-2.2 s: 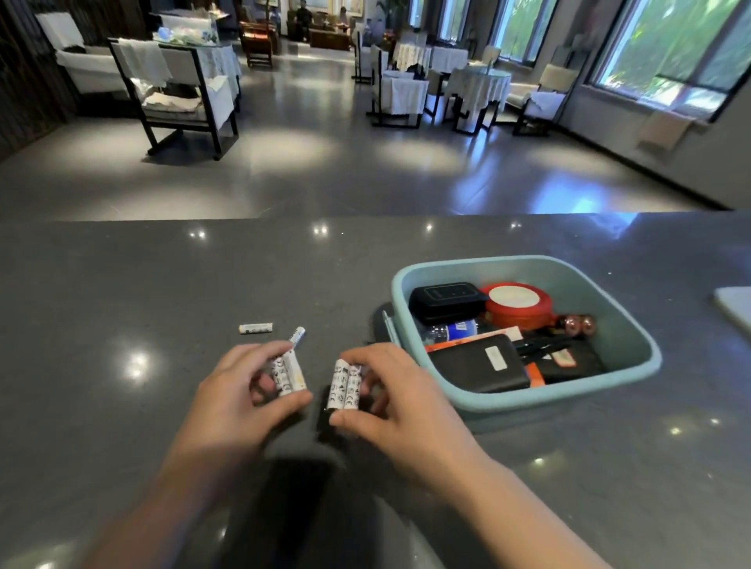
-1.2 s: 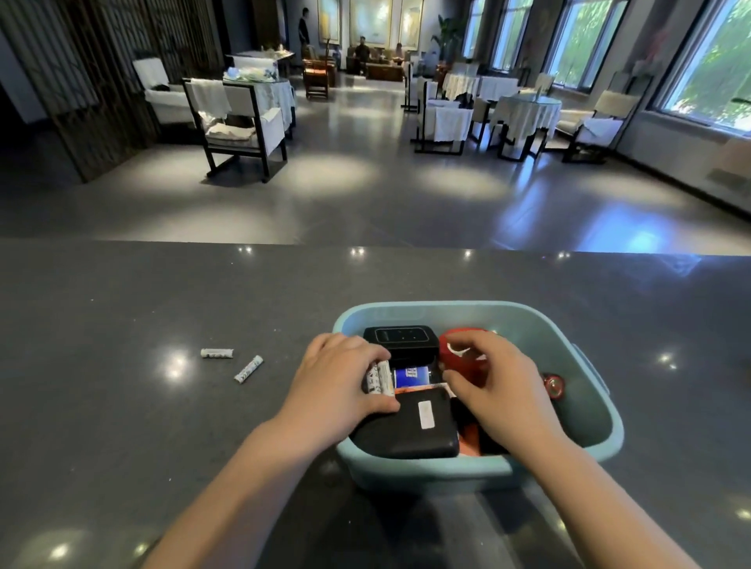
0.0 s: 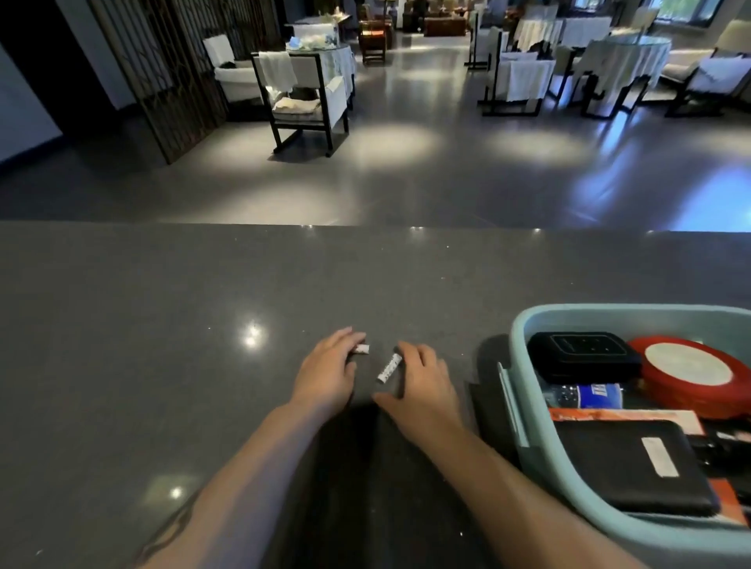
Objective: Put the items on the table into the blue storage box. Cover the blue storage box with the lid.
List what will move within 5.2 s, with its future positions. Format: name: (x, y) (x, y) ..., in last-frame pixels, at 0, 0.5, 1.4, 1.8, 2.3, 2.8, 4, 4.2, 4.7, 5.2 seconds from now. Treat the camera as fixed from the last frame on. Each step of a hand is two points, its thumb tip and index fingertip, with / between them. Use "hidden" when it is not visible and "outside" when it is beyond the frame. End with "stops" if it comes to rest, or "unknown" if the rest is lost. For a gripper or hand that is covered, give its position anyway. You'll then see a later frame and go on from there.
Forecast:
white battery: (358, 348) (365, 371) (510, 351) (579, 396) hidden hidden hidden hidden hidden hidden
white battery: (390, 367) (391, 376) (601, 365) (623, 411) hidden hidden hidden hidden hidden hidden
cream lid with blue handle: outside outside outside outside outside outside outside outside outside (730, 393)
left hand: (352, 364)/(363, 333) (364, 380)/(378, 345) (526, 380)/(511, 328) (605, 416)/(582, 354) outside outside outside outside outside (684, 421)/(668, 366)
right hand: (377, 388)/(397, 337) (384, 379)/(391, 345) (580, 388)/(603, 330) (611, 409)/(629, 391) outside outside outside outside outside (713, 367)/(692, 351)

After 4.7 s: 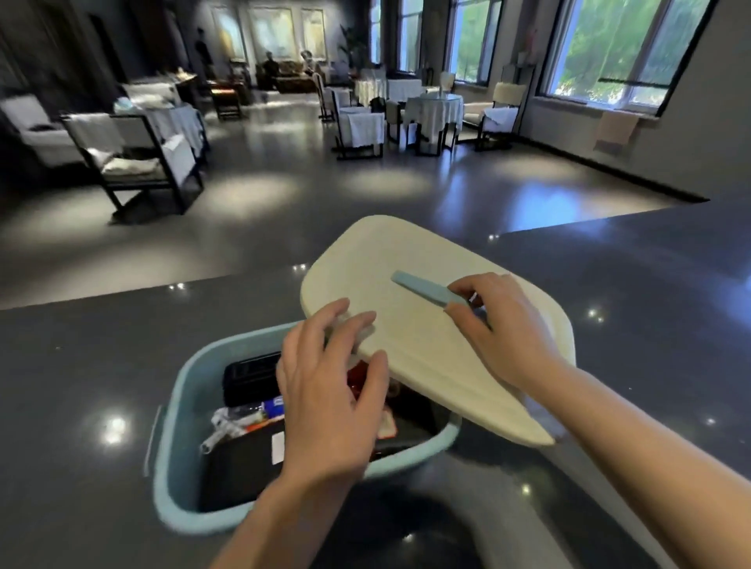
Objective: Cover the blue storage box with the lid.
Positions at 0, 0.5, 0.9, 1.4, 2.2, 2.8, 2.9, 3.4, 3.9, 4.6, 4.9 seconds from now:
cream lid with blue handle: (437, 319) (307, 380) (304, 400) (309, 400) (307, 400) (311, 403) (311, 402) (310, 404) (313, 403) (376, 530) outside
blue storage box: (299, 428) (299, 428) (299, 428) (299, 428) (299, 428) (299, 428) (299, 428) (299, 428) (317, 512) outside outside
left hand: (383, 352)/(381, 312) (249, 416)/(246, 374) (288, 408)/(273, 355) (333, 376)/(331, 336) (236, 400)/(235, 360) (193, 447)/(168, 408) (191, 439)/(174, 399) (182, 432)/(164, 389) (202, 417)/(181, 383) (298, 475)/(284, 397) outside
right hand: (448, 301)/(448, 286) (313, 361)/(307, 352) (307, 385)/(299, 372) (395, 355)/(438, 349) (263, 422)/(270, 373) (214, 448)/(214, 396) (211, 448)/(213, 395) (334, 378)/(327, 356) (399, 354)/(410, 322) outside/(591, 560) unknown

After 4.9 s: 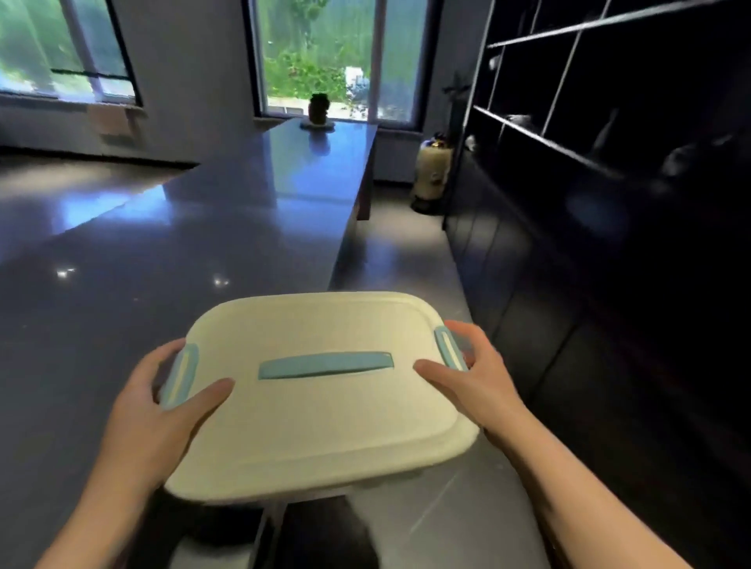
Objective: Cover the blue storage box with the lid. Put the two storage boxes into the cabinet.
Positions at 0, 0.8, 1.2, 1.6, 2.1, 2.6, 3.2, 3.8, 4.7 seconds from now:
cream lid with blue handle: (323, 385) (562, 309) (509, 236) (499, 217) (491, 194) (491, 176) (515, 178) (520, 170) hidden
blue storage box: (334, 488) (534, 381) (488, 290) (484, 261) (481, 231) (476, 208) (496, 206) (503, 196) hidden
left hand: (229, 382)/(193, 339) (509, 284)/(492, 264) (478, 219)/(465, 206) (472, 204)/(462, 195) (469, 185)/(459, 178) (475, 168)/(471, 162) (504, 169)/(506, 166) (510, 169)/(515, 174) (481, 189)/(485, 198)
right hand: (416, 370)/(439, 330) (627, 322)/(657, 309) (552, 244)/(575, 237) (532, 223)/(549, 217) (517, 199)/(530, 193) (512, 181)/(526, 179) (530, 183)/(543, 183) (507, 171)/(518, 177) (461, 196)/(470, 197)

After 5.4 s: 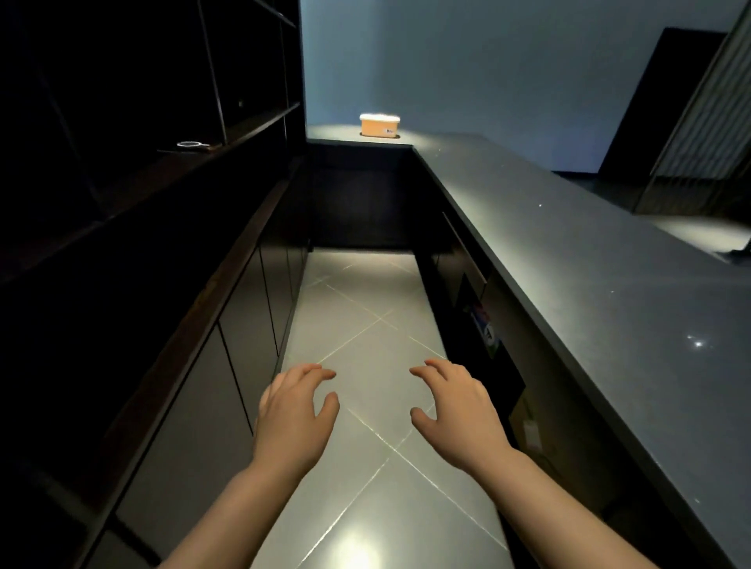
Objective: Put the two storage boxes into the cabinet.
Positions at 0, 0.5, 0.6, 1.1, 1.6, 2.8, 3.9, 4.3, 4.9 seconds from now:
orange storage box with cream lid: (379, 126) (379, 126) (379, 126) (379, 126) (379, 126) (379, 126) (379, 126) (378, 124) (347, 127)
left hand: (332, 389)/(335, 371) (348, 263)/(351, 255) (353, 244)/(355, 238) (343, 189)/(345, 184) (353, 162)/(354, 159) (367, 135)/(368, 132) (367, 117)/(362, 115) (365, 116)/(361, 114) (338, 119)/(332, 117)
right hand: (408, 403)/(408, 363) (392, 274)/(393, 256) (392, 256)/(393, 240) (372, 197)/(372, 186) (372, 168)/(375, 160) (385, 134)/(387, 129) (393, 119)/(398, 118) (392, 119)/(395, 117) (352, 118)/(350, 114)

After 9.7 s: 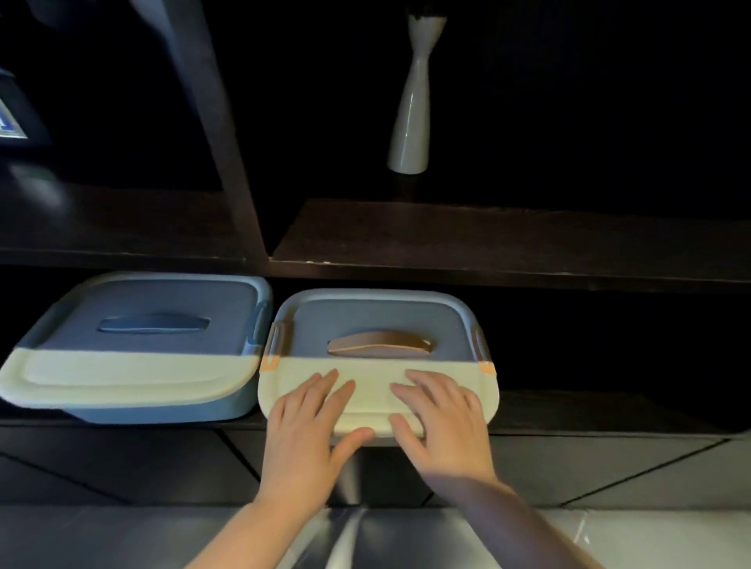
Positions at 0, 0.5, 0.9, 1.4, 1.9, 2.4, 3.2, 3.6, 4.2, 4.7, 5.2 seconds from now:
orange storage box with cream lid: (379, 364) (380, 337) (388, 337) stops
dark cabinet door: (346, 469) (346, 469) (346, 469) (346, 469) (365, 477) (398, 520) outside outside stops
dark cabinet door: (123, 467) (123, 467) (123, 467) (123, 467) (123, 467) (123, 467) (123, 467) (123, 467) (123, 467) (150, 455) (82, 523)
left hand: (370, 425)/(354, 391) (365, 382)/(346, 358) (226, 510)/(232, 464) (197, 487)/(213, 443) (218, 491)/(229, 457) outside outside outside (187, 510)/(189, 459) (190, 475)/(179, 431) outside
right hand: (391, 421)/(393, 391) (380, 385)/(390, 359) (328, 485)/(317, 439) (234, 483)/(235, 421) (201, 540)/(223, 464) outside outside outside (227, 486)/(240, 460) (230, 449)/(236, 432) outside

